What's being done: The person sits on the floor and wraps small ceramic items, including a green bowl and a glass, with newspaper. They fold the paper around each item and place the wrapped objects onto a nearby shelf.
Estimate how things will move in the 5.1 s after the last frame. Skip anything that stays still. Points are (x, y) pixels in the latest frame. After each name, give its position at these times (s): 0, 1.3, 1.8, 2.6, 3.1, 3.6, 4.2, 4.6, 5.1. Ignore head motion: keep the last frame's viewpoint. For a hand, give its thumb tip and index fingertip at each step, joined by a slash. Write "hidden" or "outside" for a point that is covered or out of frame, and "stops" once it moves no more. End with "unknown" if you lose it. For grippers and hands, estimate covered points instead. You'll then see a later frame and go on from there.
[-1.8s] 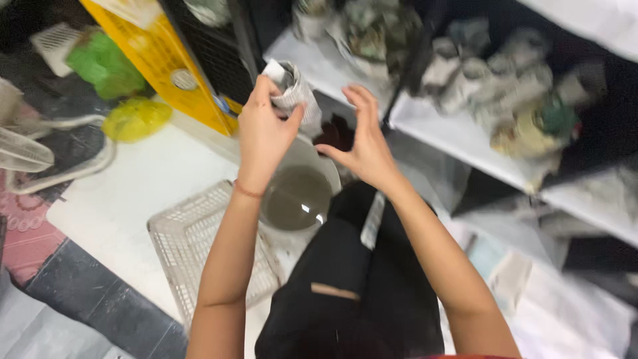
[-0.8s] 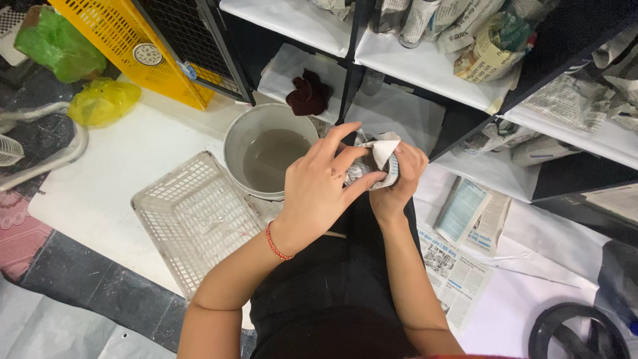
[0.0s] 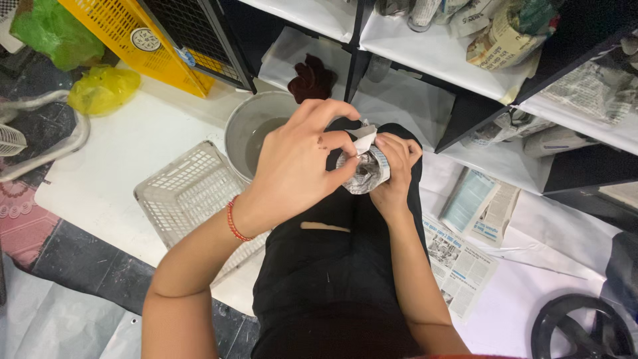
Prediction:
newspaper sheet with blue headline: (365, 165) (365, 175) (367, 174) (365, 165) (375, 161) (377, 161) (320, 160) (339, 159) (443, 141)
left hand: (357, 161)/(344, 161) (354, 163)/(347, 156) (355, 169)/(369, 159) (361, 174)/(346, 152) (347, 189)/(343, 176) (338, 202)/(315, 163) (334, 171)/(341, 154) (339, 152)/(346, 142) (375, 127)/(374, 114)
right hand: (357, 157)/(378, 140) (361, 192)/(365, 151) (361, 198)/(363, 156) (361, 202)/(361, 159) (369, 198)/(372, 152) (375, 185)/(387, 145) (370, 157)/(365, 141) (384, 153)/(370, 147) (468, 175)/(465, 157)

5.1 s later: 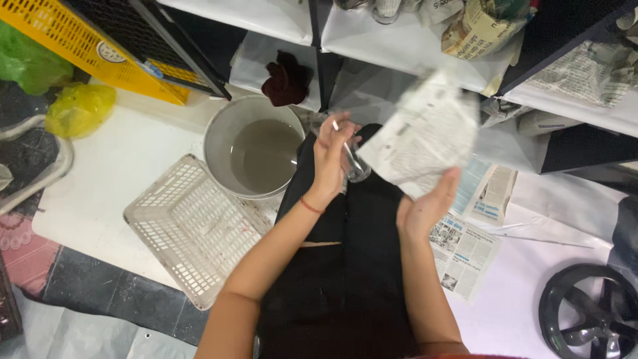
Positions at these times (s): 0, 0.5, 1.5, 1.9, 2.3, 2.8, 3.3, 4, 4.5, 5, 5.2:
newspaper sheet with blue headline: (424, 135) (451, 153) (427, 127) (438, 132) (420, 152) (379, 230) (344, 241) (357, 246) (372, 248) (379, 273) (378, 281)
tall clear glass: (349, 158) (388, 102) hidden hidden (380, 83) stops
left hand: (348, 129)/(347, 113) (401, 80)/(398, 76) (384, 71)/(379, 67) (426, 119)/(421, 97) (385, 179)/(386, 172) (350, 237)/(361, 208) (335, 226)/(343, 204) (323, 231)/(280, 185) (326, 230)/(315, 206) (322, 250)/(308, 232) (314, 260)/(298, 257)
right hand: (453, 170)/(449, 149) (425, 163)/(417, 153) (411, 107)/(404, 94) (409, 121)/(402, 115) (403, 181)/(404, 169) (422, 249)/(426, 230) (404, 230)/(414, 199) (392, 233)/(405, 206) (434, 243)/(455, 255) (450, 261)/(442, 259) (441, 288)/(433, 255)

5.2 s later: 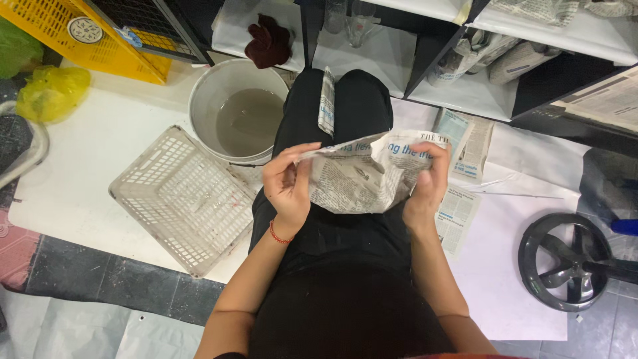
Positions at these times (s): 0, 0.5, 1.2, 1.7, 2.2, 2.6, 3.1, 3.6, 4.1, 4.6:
newspaper sheet with blue headline: (367, 173) (348, 184) (359, 156) (354, 155) (356, 156) (359, 168) (369, 126) (352, 183) (359, 155) (425, 124)
left hand: (309, 161)/(295, 155) (303, 161)/(308, 163) (314, 173)/(296, 139) (310, 166)/(290, 160) (317, 171)/(289, 139) (324, 177)/(258, 93) (342, 140)/(346, 128) (326, 165)/(324, 174) (317, 141)/(326, 151) (344, 113)/(316, 105)
right hand: (421, 171)/(413, 150) (385, 171)/(364, 171) (407, 175)/(413, 180) (420, 174)/(439, 174) (407, 152)/(419, 122) (402, 155)/(437, 103) (402, 148)/(424, 97) (400, 176)/(393, 181) (412, 145)/(400, 150) (433, 134)/(438, 125)

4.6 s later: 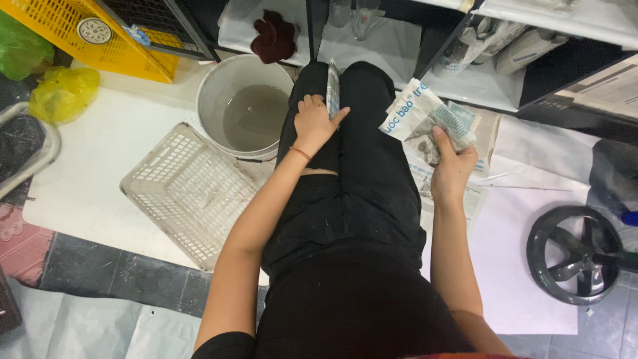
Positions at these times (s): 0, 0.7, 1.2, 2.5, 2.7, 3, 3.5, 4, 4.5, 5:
newspaper sheet with blue headline: (429, 120) (345, 97) (342, 87) (338, 108) stops
folded newspaper strip: (332, 90) (334, 115) (335, 86) (332, 108) stops
newspaper sheet with colour pictures: hidden hidden hidden hidden outside outside outside (302, 12) (370, 87) (398, 92)
left hand: (347, 110)/(319, 103) (334, 122)/(340, 101) (333, 102)/(334, 89) outside outside outside outside (311, 54)/(282, 34) (369, 140)/(334, 107) (364, 133)/(362, 59)
right hand: (437, 130)/(442, 120) (348, 138)/(334, 106) (335, 136)/(340, 98) (265, 14)/outside outside outside outside (306, 62)/outside (354, 126)/(384, 37) (407, 110)/(415, 61)

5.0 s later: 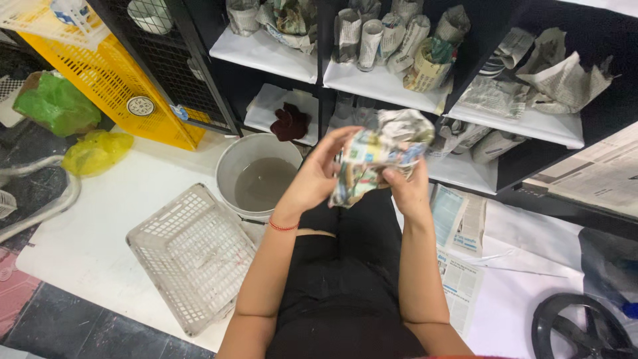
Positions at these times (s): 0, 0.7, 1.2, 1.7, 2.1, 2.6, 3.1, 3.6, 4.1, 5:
newspaper sheet with colour pictures: (381, 155) (363, 164) (367, 198) (392, 197) (465, 153) (416, 155) (405, 162) (408, 165) (409, 164) (408, 151)
wide clear glass tumbler: hidden hidden (346, 191) (352, 190) (353, 154) (379, 124) hidden hidden hidden hidden
left hand: (355, 180)/(355, 130) (369, 178)/(351, 151) (375, 187)/(332, 149) (386, 202)/(349, 149) (371, 171)/(351, 135) (384, 140)/(383, 125) (381, 135)/(385, 126) (392, 119)/(389, 112) (392, 109)/(391, 100) (379, 121)/(375, 113)
right hand: (389, 168)/(395, 137) (396, 158)/(377, 134) (381, 174)/(372, 148) (425, 189)/(431, 161) (463, 174)/(452, 159) (410, 170)/(405, 163) (400, 172)/(395, 164) (402, 172)/(398, 165) (402, 173)/(398, 165) (400, 162)/(396, 156)

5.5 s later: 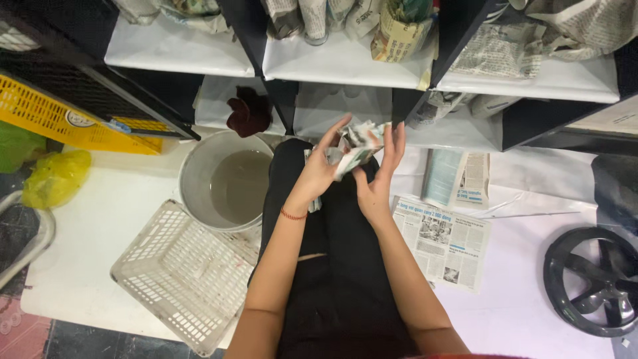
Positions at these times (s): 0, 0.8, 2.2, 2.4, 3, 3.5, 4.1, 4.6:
newspaper sheet with colour pictures: (357, 148) (401, 209) (371, 283) (360, 276) (359, 278) (364, 247) (331, 214) (329, 208)
left hand: (358, 161)/(350, 119) (351, 260)/(313, 197) (306, 293)/(289, 282) (302, 267)/(291, 251) (300, 265)/(310, 252) (325, 292)/(303, 236) (301, 241)/(289, 198) (311, 241)/(289, 183)
right hand: (354, 164)/(390, 131) (443, 192)/(440, 169) (431, 227)/(459, 237) (417, 230)/(439, 228) (407, 241)/(424, 230) (419, 222)/(419, 222) (387, 232)/(400, 186) (360, 218)/(371, 185)

